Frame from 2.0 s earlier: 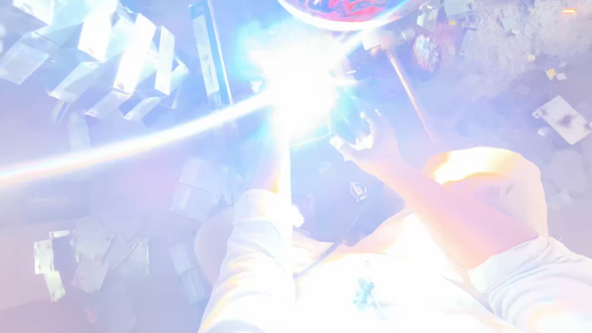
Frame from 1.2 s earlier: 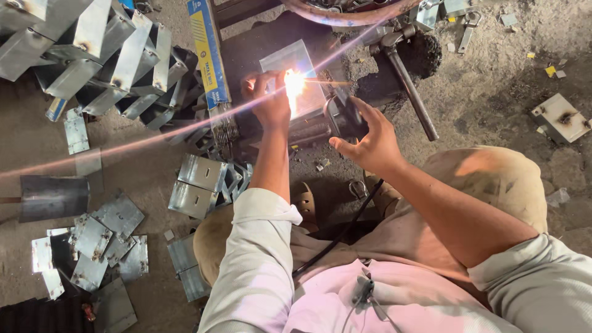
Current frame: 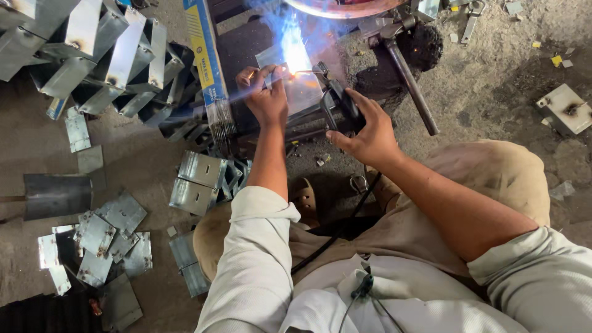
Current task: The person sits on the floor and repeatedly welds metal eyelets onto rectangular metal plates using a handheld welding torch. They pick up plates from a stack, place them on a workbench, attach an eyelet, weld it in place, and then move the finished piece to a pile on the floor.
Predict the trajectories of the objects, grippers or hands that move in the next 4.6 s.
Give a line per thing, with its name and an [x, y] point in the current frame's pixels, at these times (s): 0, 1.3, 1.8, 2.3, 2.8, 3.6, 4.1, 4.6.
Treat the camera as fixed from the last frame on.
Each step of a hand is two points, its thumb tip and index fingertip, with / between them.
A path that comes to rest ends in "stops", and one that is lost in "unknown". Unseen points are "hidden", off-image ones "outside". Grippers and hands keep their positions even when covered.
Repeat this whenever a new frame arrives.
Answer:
black welding electrode holder: [340, 102] [387, 71] [386, 66] [362, 86] [335, 101] stops
rectangular metal plate with ring eyelet: [291, 81] [253, 74] [259, 92] [278, 96] [280, 96] [284, 91] stops
left hand: [280, 72]/[274, 70] [260, 100]/[247, 98] [243, 132]/[284, 109] [264, 139]/[241, 82] [265, 140]/[240, 87] [267, 134]/[241, 84] [269, 134]/[243, 83] [266, 130]/[239, 81]
right hand: [330, 135]/[352, 89] [397, 69]/[384, 71] [383, 90]/[385, 64] [353, 104]/[369, 69] [327, 125]/[342, 90] [332, 124]/[344, 88] stops

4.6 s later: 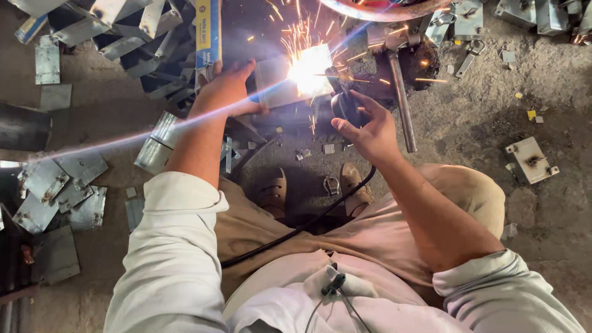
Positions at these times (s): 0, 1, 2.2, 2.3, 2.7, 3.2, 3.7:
black welding electrode holder: [342, 102] [295, 138] [302, 126] [304, 126] [303, 124] [423, 87] [551, 219]
rectangular metal plate with ring eyelet: [294, 77] [294, 90] [294, 90] [294, 90] [294, 90] [294, 90] [303, 77]
left hand: [264, 114]/[250, 58] [370, 213]/[375, 187] [364, 217]/[373, 194] [365, 217]/[374, 194] [365, 217]/[375, 195] [354, 216]/[367, 192] [282, 122]/[257, 55]
right hand: [336, 124]/[353, 92] [303, 160]/[301, 130] [308, 146]/[307, 115] [308, 145]/[308, 116] [309, 145]/[308, 114] [430, 106]/[434, 70] [591, 215]/[557, 200]

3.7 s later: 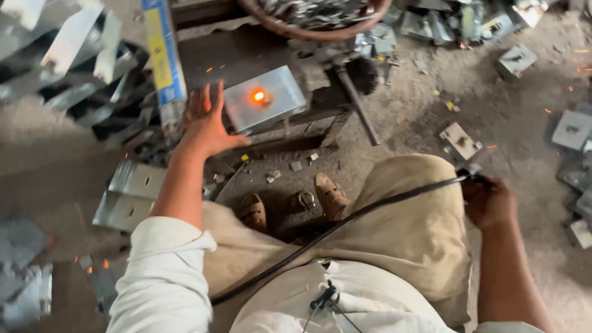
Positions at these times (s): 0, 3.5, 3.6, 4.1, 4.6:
slotted rectangular metal plate: hidden outside [39, 317] [231, 136] [274, 134]
left hand: [248, 142]/[219, 81] outside outside [251, 141]/[251, 135] [294, 114]/[291, 113]

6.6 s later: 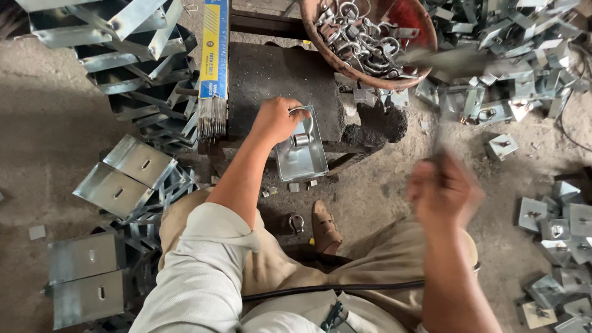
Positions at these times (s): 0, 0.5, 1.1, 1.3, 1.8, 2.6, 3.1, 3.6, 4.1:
slotted rectangular metal plate: [301, 145] [301, 145] [301, 145] [301, 145] [301, 147] [285, 118] [286, 116] [291, 118] [287, 121]
metal ring eyelet: [300, 129] [298, 120] [301, 129] [297, 134] [295, 134] [283, 114] [283, 110] [288, 112] [283, 115]
metal-handled hammer: [442, 116] [327, 176] [475, 193] [350, 166] [489, 169] [367, 141] [375, 149] [387, 155] [387, 155]
left hand: [305, 112]/[307, 114] [301, 109]/[303, 109] [303, 113]/[307, 114] [302, 118]/[303, 116] [289, 116]/[287, 110] [282, 116]/[280, 108] [286, 108]/[283, 104] [287, 109]/[286, 104] [284, 111]/[281, 107]
right hand: [423, 163]/[419, 161] [342, 205]/[349, 186] [389, 199]/[382, 188] [359, 203]/[362, 187] [423, 189]/[425, 174] [360, 172]/[370, 155] [366, 168]/[380, 154] [434, 244]/[431, 255] [515, 172]/[507, 155]

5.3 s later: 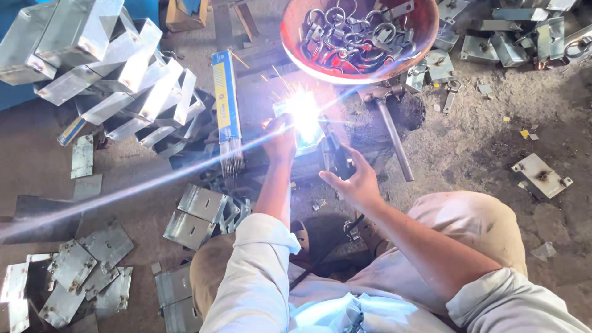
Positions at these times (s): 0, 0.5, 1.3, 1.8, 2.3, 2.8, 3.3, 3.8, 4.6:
black welding electrode holder: [334, 152] [330, 154] [349, 137] [357, 135] [364, 138] [381, 138] [373, 141] [340, 163] [337, 164]
slotted rectangular metal plate: [301, 131] [299, 129] [296, 124] [298, 133] [286, 131] [281, 147] [301, 144] [300, 149] [304, 143]
metal ring eyelet: hidden hidden [294, 120] [295, 127] [283, 123] [281, 152] [292, 133] [300, 145] hidden
left hand: [292, 120]/[291, 119] [291, 118]/[289, 116] [287, 117]/[284, 115] [277, 127]/[270, 124] [315, 151]/[269, 143] [259, 180]/[301, 162] [283, 173]/[266, 136] [278, 187]/[264, 137] [280, 180]/[266, 131]
right hand: [321, 176]/[343, 146] [318, 180]/[340, 147] [334, 156]/[358, 127] [348, 154]/[364, 128] [351, 154]/[371, 129] [375, 150]/[384, 132] [367, 157]/[378, 136] [337, 185]/[350, 157] [332, 187]/[345, 158]

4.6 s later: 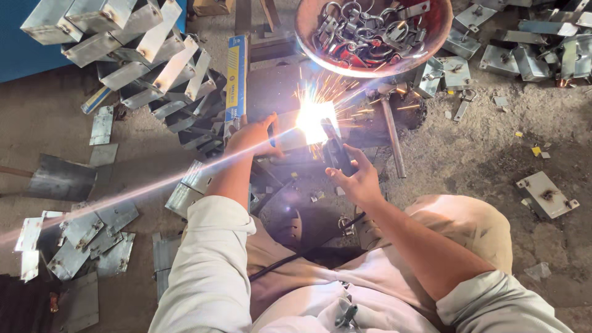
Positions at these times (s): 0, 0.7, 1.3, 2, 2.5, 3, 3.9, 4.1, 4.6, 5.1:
black welding electrode holder: [336, 150] [333, 149] [352, 134] [294, 156] [299, 151] [300, 149] [299, 155] [304, 147] [531, 163] [549, 256]
slotted rectangular metal plate: [307, 128] [303, 126] [297, 122] [297, 122] [297, 122] [297, 122] [297, 122] [297, 122] [312, 125] [327, 118]
metal ring eyelet: hidden hidden [301, 120] [301, 120] hidden hidden hidden hidden [313, 122] [336, 112]
left hand: [280, 162]/[273, 113] [277, 160]/[271, 111] [252, 124]/[236, 110] [230, 120]/[222, 118] [224, 116]/[215, 112] [221, 116]/[213, 113] [219, 121]/[208, 116] [210, 123]/[194, 115] [301, 158]/[278, 108] [326, 156]/[323, 113]
right hand: [328, 172]/[345, 146] [326, 171]/[342, 146] [354, 153]/[360, 123] [301, 178]/[295, 155] [302, 170]/[299, 147] [304, 168]/[300, 145] [302, 171]/[300, 147] [308, 162]/[319, 138] [586, 172]/[516, 165] [572, 261]/[544, 270]

